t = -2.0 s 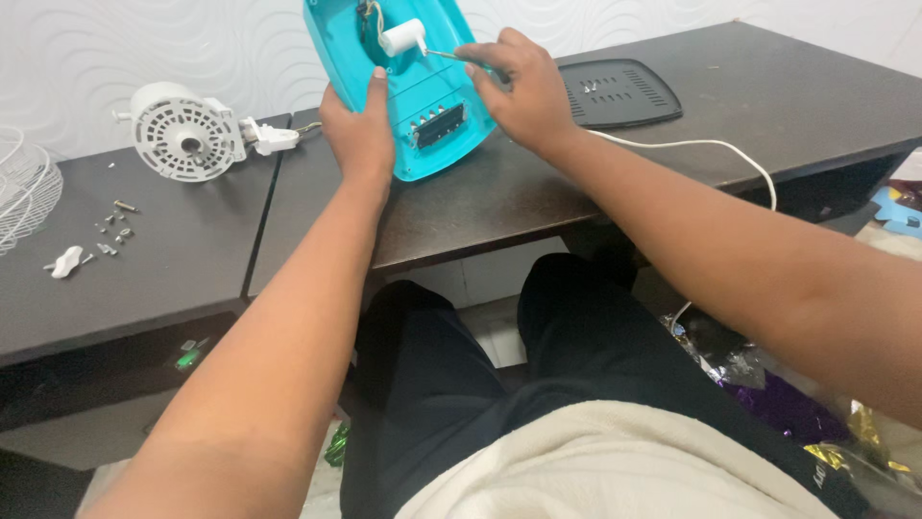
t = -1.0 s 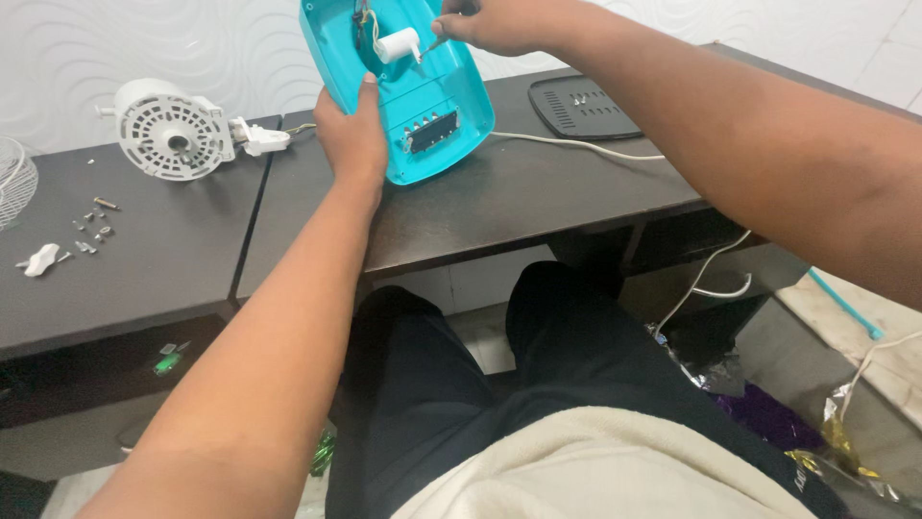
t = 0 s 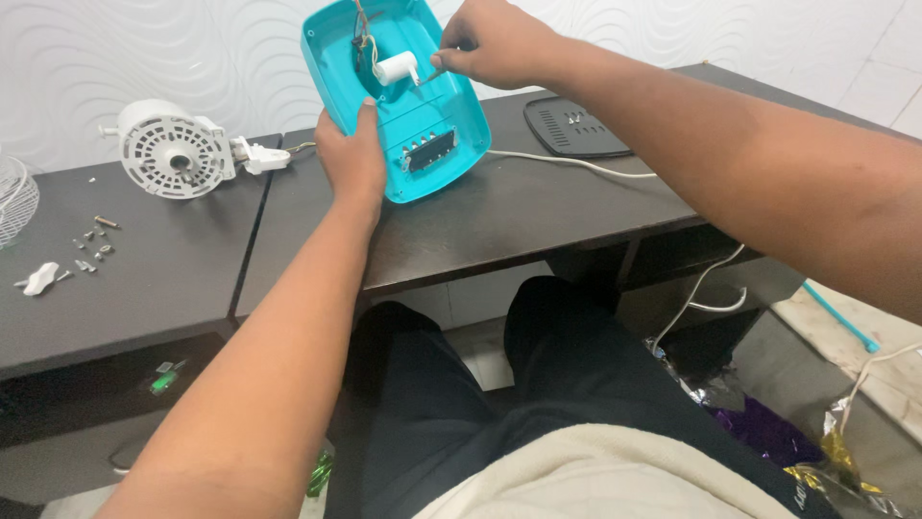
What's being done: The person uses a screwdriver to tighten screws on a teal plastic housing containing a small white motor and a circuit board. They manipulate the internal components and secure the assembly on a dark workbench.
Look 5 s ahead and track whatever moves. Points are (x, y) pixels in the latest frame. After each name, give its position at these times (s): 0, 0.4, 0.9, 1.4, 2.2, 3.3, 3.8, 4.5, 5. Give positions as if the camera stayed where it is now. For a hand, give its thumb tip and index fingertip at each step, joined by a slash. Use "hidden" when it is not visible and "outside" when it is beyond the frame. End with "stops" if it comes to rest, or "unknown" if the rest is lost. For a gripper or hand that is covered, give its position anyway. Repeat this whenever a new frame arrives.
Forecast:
right hand: (438, 63)/(451, 60) (439, 59)/(449, 54) (444, 74)/(439, 61) (444, 72)/(431, 64) (459, 69)/(430, 64) (438, 68)/(441, 56) (442, 62)/(449, 56) (437, 80)/(447, 66) (453, 65)/(435, 58)

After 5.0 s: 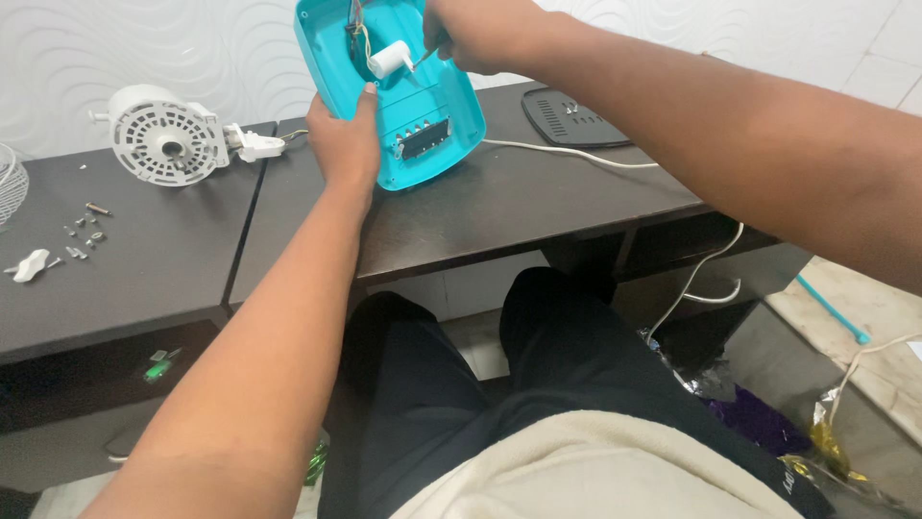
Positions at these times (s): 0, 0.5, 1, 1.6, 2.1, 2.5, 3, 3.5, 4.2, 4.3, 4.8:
right hand: (458, 50)/(440, 42) (437, 58)/(449, 52) (452, 47)/(436, 44) (451, 52)/(438, 43) (437, 48)/(450, 41) (445, 58)/(432, 49) (443, 54)/(450, 46) (441, 68)/(446, 46) (447, 67)/(435, 53) (439, 67)/(440, 43) (462, 61)/(441, 60)

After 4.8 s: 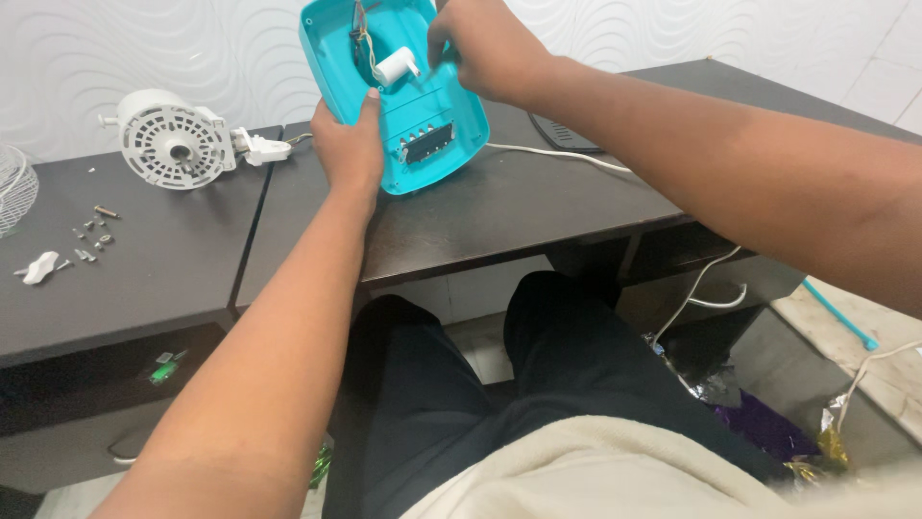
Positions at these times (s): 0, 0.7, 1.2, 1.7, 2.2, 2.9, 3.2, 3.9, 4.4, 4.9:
green-handled screwdriver: (444, 56) (460, 123) (474, 69) (473, 66) (463, 64) (470, 70) (469, 66) (469, 70) (461, 66) (474, 70)
right hand: (462, 65)/(441, 64) (452, 112)/(471, 127) (476, 70)/(473, 69) (466, 73)/(460, 62) (458, 62)/(466, 61) (476, 81)/(464, 76) (460, 80)/(463, 73) (474, 81)/(454, 69) (459, 69)/(459, 65) (463, 80)/(455, 58)

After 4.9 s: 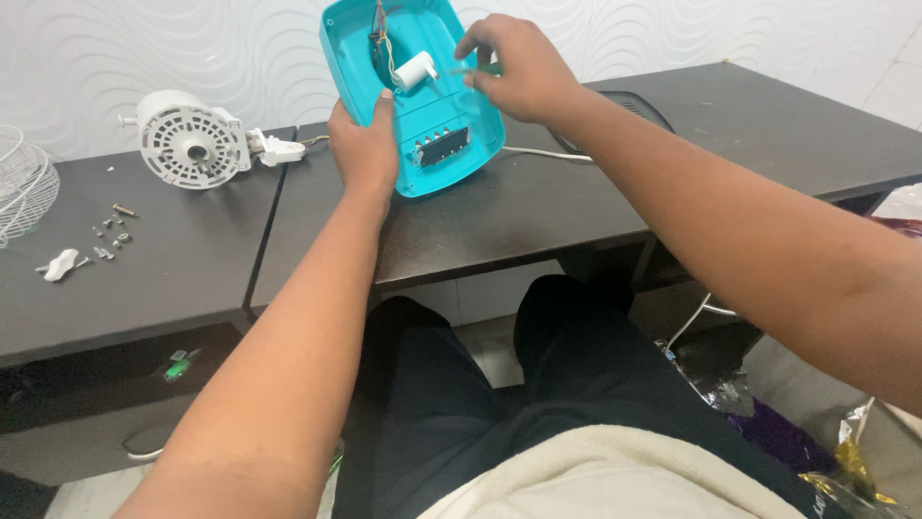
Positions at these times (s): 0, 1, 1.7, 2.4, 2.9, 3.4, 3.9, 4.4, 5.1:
teal plastic fan base housing: (412, 92) (431, 95) (430, 93) (420, 81) (425, 80) (423, 83) (423, 85) (423, 85) (413, 84)
green-handled screwdriver: (484, 71) (459, 48) (505, 37) (625, 85) (618, 91) (619, 92) (608, 103) (610, 102) (566, 38)
small white cylindrical motor with wires: (413, 71) (432, 59) (428, 63) stops
left hand: (386, 93)/(373, 92) (400, 61)/(402, 66) (404, 68)/(404, 67) (407, 98)/(365, 42) (412, 103)/(372, 50) (409, 104)/(370, 54) (409, 105)/(371, 55) (409, 104)/(368, 54) (374, 88)/(369, 88)
right hand: (472, 80)/(464, 58) (443, 77)/(455, 71) (472, 55)/(477, 49) (611, 102)/(620, 92) (606, 104)/(610, 100) (605, 105)/(608, 101) (603, 115)/(600, 110) (604, 117)/(602, 109) (580, 32)/(561, 83)

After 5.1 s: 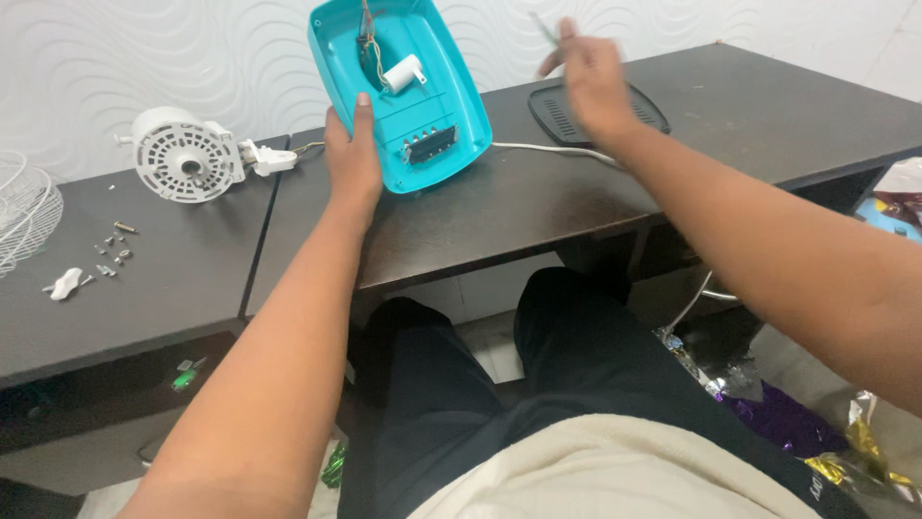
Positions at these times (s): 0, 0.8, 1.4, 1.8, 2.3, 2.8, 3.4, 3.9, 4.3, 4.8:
teal plastic fan base housing: (402, 91) (403, 89) (407, 92) (408, 94) (397, 94) (398, 93) (406, 101) (429, 95) (431, 95) (443, 92)
green-handled screwdriver: (552, 37) (452, 134) (456, 137) (457, 141) (466, 120) (462, 151) (416, 62) (469, 10) (465, 63) (460, 129)
small white cylindrical motor with wires: (402, 74) (402, 74) (402, 74) (402, 74) (402, 74) (402, 74) (403, 83) (447, 36) (454, 74) (454, 74)
black switch circuit board: (429, 144) (433, 145) (434, 148) (434, 150) (446, 127) (436, 167) (491, 150) stops
large white vented fan motor: (187, 157) (187, 157) (187, 157) (187, 157) (187, 157) (187, 157) (187, 157) (187, 157) (187, 157) (217, 169)
left hand: (363, 96)/(359, 96) (360, 90)/(370, 101) (363, 92)/(369, 107) (366, 95)/(370, 108) (354, 95)/(363, 111) (357, 95)/(364, 112) (358, 102)/(366, 122) (396, 106)/(396, 109) (273, 112)/(237, 96) (247, 171)/(191, 133)
right hand: (566, 31)/(550, 82) (446, 165)/(433, 133) (450, 159)/(437, 139) (447, 160)/(440, 140) (453, 142)/(451, 115) (437, 177)/(440, 158) (421, 101)/(407, 65) (451, 54)/(455, 26) (445, 169)/(467, 127) (452, 188)/(472, 150)

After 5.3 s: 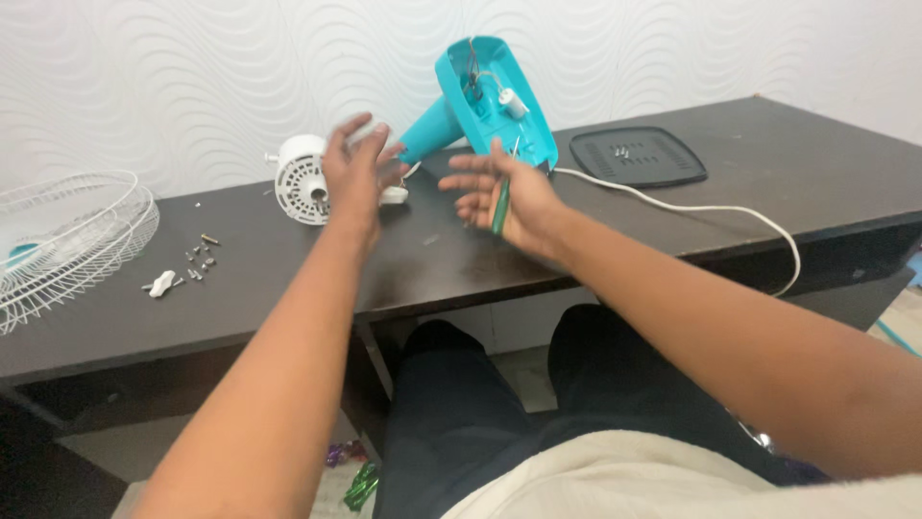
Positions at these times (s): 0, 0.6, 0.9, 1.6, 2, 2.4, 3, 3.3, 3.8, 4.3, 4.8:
teal plastic fan base housing: (494, 105) (494, 105) (494, 105) (494, 105) (493, 99) (490, 86) (481, 88) (463, 91) (485, 96) stops
green-handled screwdriver: (503, 199) (507, 200) (508, 198) (513, 188) (564, 120) (554, 134) (540, 156) (538, 157) (536, 153) (538, 146) (534, 144)
black switch circuit board: (541, 156) (541, 156) (541, 156) (541, 156) (541, 156) (531, 154) (521, 157) (505, 152) (499, 148) (504, 140) (502, 141)
left hand: (376, 133)/(368, 121) (317, 164)/(355, 150) (312, 157)/(353, 144) (376, 139)/(390, 140) (467, 155)/(449, 156) (499, 115)/(459, 100) (465, 126)/(455, 102) (427, 104)/(436, 105) (446, 101)/(457, 109) (452, 104)/(463, 115) (455, 104)/(465, 114)
right hand: (497, 141)/(456, 163) (514, 144)/(472, 155) (515, 138)/(470, 150) (522, 132)/(473, 151) (533, 144)/(543, 141) (536, 178)/(533, 136) (531, 171)/(527, 147) (513, 169)/(511, 142) (508, 164)/(505, 136) (513, 156)/(510, 129) (511, 156)/(507, 129)

